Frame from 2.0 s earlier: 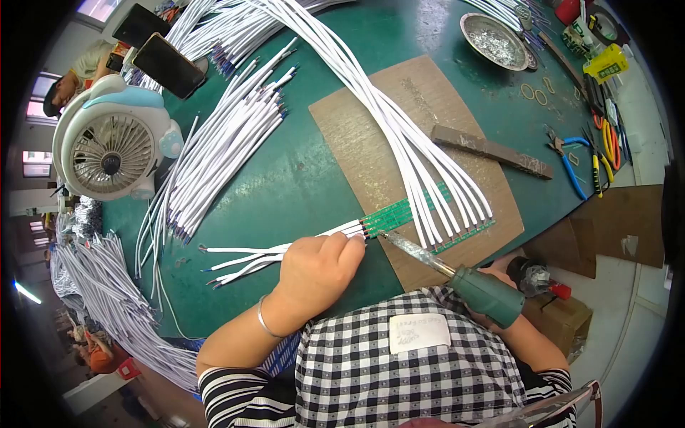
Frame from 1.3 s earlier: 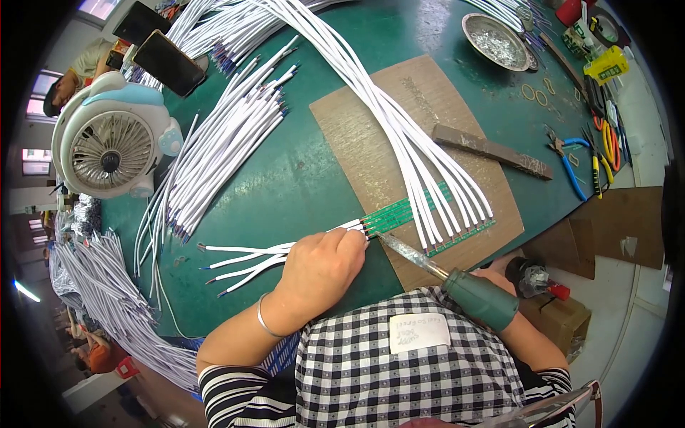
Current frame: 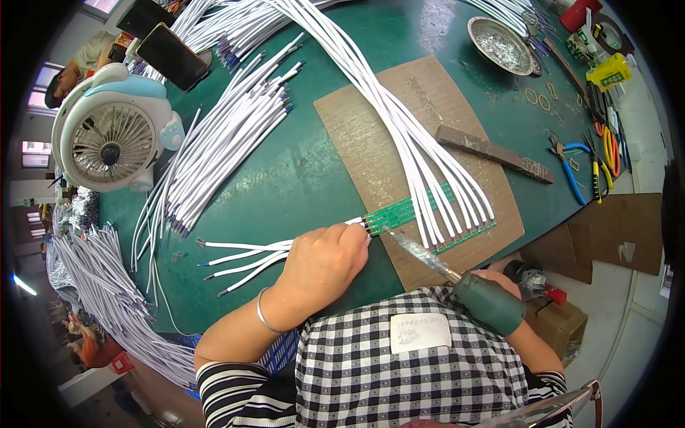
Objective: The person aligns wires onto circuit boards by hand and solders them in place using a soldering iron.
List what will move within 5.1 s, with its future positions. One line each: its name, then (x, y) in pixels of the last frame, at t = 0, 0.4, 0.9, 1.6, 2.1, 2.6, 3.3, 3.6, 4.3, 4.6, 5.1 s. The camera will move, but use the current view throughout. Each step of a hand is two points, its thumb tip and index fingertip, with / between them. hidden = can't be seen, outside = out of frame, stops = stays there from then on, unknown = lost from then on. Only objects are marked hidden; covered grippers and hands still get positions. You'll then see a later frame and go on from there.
green soldering gun: (474, 291) (479, 285) (497, 269) (436, 190) stops
four white wires on a small circuit board: (281, 250) (281, 250) (273, 251) (273, 249) (267, 257) (261, 250) (260, 247) (262, 249) (256, 244) (271, 252) (271, 241)
right hand: (458, 309)/(467, 277) (461, 299)/(464, 273) (473, 296)/(475, 259) (420, 246)/(425, 176) (416, 250)/(431, 173) (418, 249)/(431, 175) (416, 250)/(427, 180) (414, 251)/(424, 182) (418, 248)/(430, 177) unknown

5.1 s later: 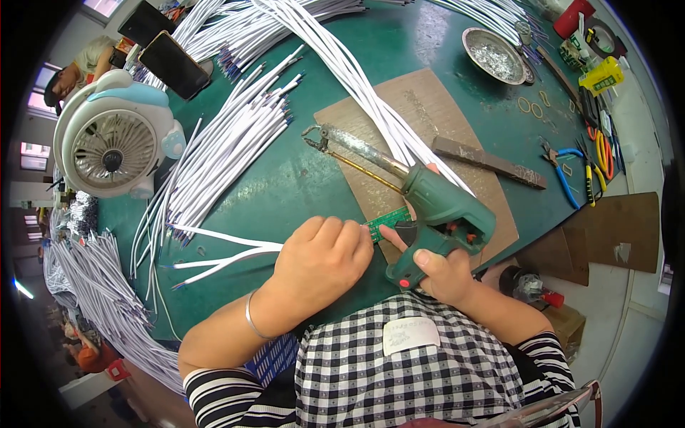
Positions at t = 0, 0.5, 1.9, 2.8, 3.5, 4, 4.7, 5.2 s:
green soldering gun: (432, 198) (433, 198) (442, 197) (542, 198) (590, 212) (584, 209) (511, 205) (434, 194)
four white wires on a small circuit board: (273, 249) (272, 249) (282, 275) (337, 270) (337, 270) (337, 270) (305, 261) (295, 270)
green circuit board strip: (396, 218) (395, 218) (396, 220) (373, 222) (444, 115) (448, 106) stops
left hand: (351, 247)/(356, 236) (347, 253)/(351, 243) (339, 277)/(343, 259) (340, 236)/(341, 216) (444, 86)/(441, 79) (385, 165)/(388, 152) (360, 243)/(359, 235) (358, 239)/(359, 228)
right hand: (416, 253)/(424, 189) (420, 251)/(420, 192) (428, 247)/(431, 182) (519, 239)/(526, 185) (570, 239)/(578, 189) (563, 241)/(573, 189) (493, 254)/(495, 193) (419, 255)/(414, 200)

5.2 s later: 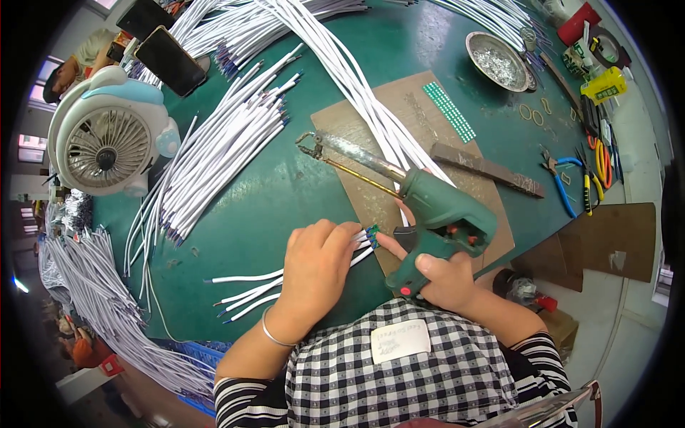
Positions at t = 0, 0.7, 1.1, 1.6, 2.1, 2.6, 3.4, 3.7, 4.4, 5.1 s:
green soldering gun: (431, 201) (503, 238) (472, 293) (463, 290) (460, 291) (474, 290) (469, 292) (466, 293) (460, 295) (456, 301)
four white wires on a small circuit board: (289, 276) (281, 266) (281, 263) (281, 262) (282, 262) (283, 260) (287, 257) (284, 254) (282, 252) (282, 248)
right hand: (414, 262)/(410, 207) (467, 286)/(448, 249) (453, 310)/(455, 287) (452, 300)/(452, 287) (447, 309)/(446, 291) (450, 311)/(454, 281) (451, 309)/(453, 283) (449, 312)/(451, 286) (445, 316)/(446, 292) (449, 313)/(449, 296)

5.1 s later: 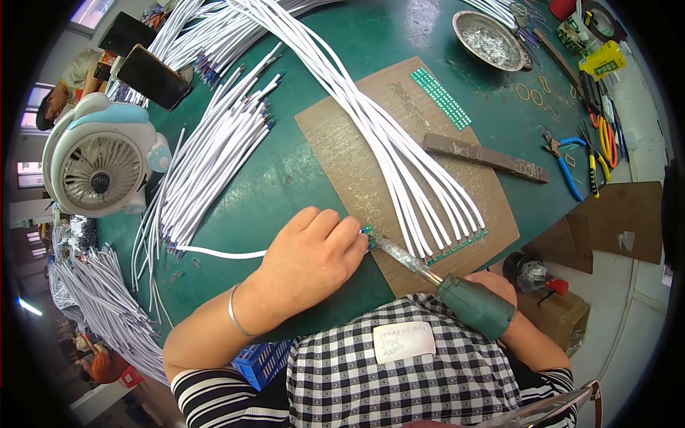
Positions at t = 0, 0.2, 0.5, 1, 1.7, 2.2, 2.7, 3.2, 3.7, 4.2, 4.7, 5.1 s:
green soldering gun: (460, 295) (465, 291) (463, 291) (467, 290) (477, 283) (475, 284) (483, 283) (485, 279) (480, 282) (470, 284) stops
four white wires on a small circuit board: (274, 257) (273, 257) (273, 257) (272, 258) (274, 257) (277, 255) (287, 271) (287, 272) (286, 266) stops
left hand: (344, 255)/(356, 241) (345, 254)/(356, 242) (345, 254)/(357, 241) (347, 253)/(357, 241) (346, 252)/(358, 241) (344, 254)/(355, 242) (352, 274)/(349, 261) (333, 261)/(336, 256) (337, 266)/(359, 240) (345, 267)/(359, 238) stops
right hand: (454, 308)/(454, 291) (451, 308)/(456, 280) (451, 309)/(457, 281) (445, 308)/(443, 284) (457, 300)/(457, 276) (457, 300)/(456, 278) (464, 299)/(464, 282) (470, 290)/(469, 294) (466, 295)/(467, 293) (454, 307)/(459, 278) stops

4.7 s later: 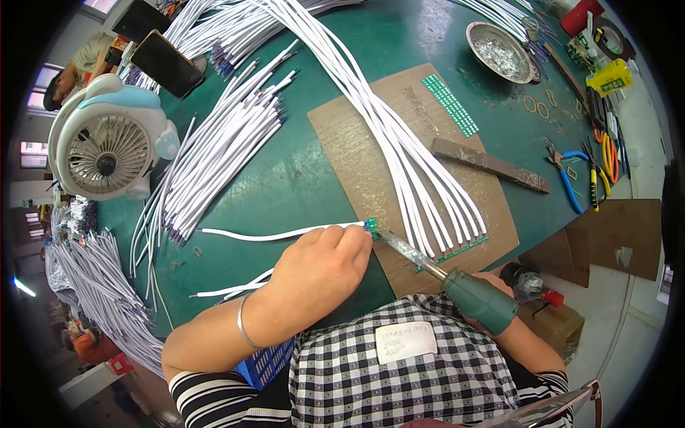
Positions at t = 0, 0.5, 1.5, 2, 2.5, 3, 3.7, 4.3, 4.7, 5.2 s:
green soldering gun: (464, 290) (467, 293) (461, 296) (463, 293) (463, 294) (485, 287) (490, 281) (475, 291) (470, 294) (466, 297)
right hand: (452, 306)/(460, 278) (451, 308)/(457, 281) (453, 310)/(458, 287) (454, 304)/(454, 288) (453, 306)/(455, 288) (460, 303)/(465, 277) (466, 295)/(469, 273) (456, 305)/(457, 284) stops

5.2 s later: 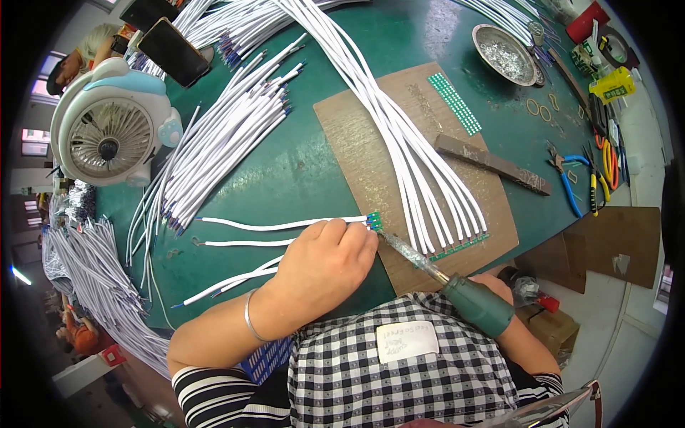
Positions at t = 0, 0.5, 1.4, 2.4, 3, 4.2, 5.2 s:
green soldering gun: (464, 295) (463, 298) (488, 285) (583, 245) (576, 240) (548, 235) (452, 173)
four white wires on a small circuit board: (289, 244) (290, 244) (284, 245) (339, 180) (382, 185) (418, 210) (428, 205)
left hand: (355, 257)/(368, 235) (353, 255)/(368, 235) (351, 256)/(368, 236) (336, 231)/(354, 223) (355, 223)/(351, 176) (288, 138)/(285, 130) (337, 234)/(339, 226)
right hand: (453, 305)/(461, 285) (452, 306)/(463, 283) (461, 300)/(466, 271) (560, 268)/(558, 233) (553, 264)/(556, 225) (522, 269)/(518, 224) (443, 221)/(434, 159)

